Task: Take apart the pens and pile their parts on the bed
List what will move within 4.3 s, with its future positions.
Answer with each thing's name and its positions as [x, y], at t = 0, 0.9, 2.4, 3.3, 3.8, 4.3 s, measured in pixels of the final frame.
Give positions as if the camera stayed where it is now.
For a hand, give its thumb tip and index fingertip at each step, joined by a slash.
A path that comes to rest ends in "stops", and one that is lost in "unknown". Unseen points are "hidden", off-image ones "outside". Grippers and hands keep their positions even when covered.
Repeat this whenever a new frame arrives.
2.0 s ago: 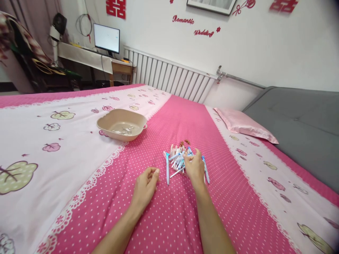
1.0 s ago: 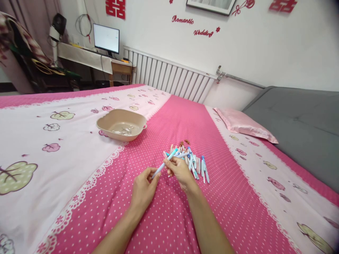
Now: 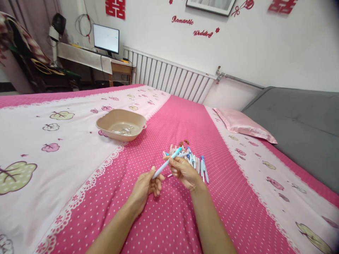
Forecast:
light blue pen with teal top: [167, 163] [167, 162] [158, 165] [162, 167] stops
lavender pen with blue top: [205, 170] [205, 170] [205, 170] [205, 170] [205, 169] [208, 164]
left hand: [157, 167]/[163, 179] [165, 175]/[160, 168] [156, 169]/[156, 175] [162, 177]/[158, 173] [160, 179]/[159, 177] [160, 177]/[159, 177]
right hand: [170, 159]/[165, 159] [171, 158]/[166, 158] [174, 163]/[181, 171] [165, 161]/[166, 169] [205, 167]/[206, 170] [205, 158]/[203, 164]

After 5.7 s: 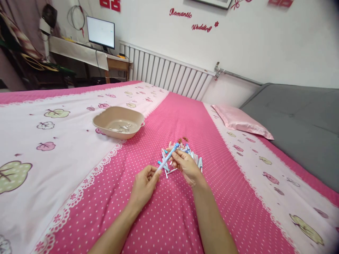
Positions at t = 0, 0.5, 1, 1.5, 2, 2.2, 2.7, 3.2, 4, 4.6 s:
lavender pen with blue top: [167, 158] [166, 162] [168, 159] [168, 159] [166, 163] [165, 163] [167, 161] [169, 159] [163, 157] [159, 165]
left hand: [161, 171]/[160, 176] [161, 172]/[159, 176] [161, 172]/[162, 177] [162, 172]/[162, 175] [162, 175]/[159, 176] [160, 175]/[159, 174] [155, 166]/[162, 173] [154, 166]/[158, 178] [147, 163]/[151, 178] [151, 166]/[153, 179]
right hand: [171, 153]/[168, 155] [166, 156]/[167, 162] [165, 157]/[167, 161] [168, 154]/[167, 159] [165, 156]/[173, 169] [165, 155]/[172, 168] [168, 153]/[175, 167] [171, 152]/[177, 165] [177, 151]/[179, 161] [200, 147]/[200, 153]

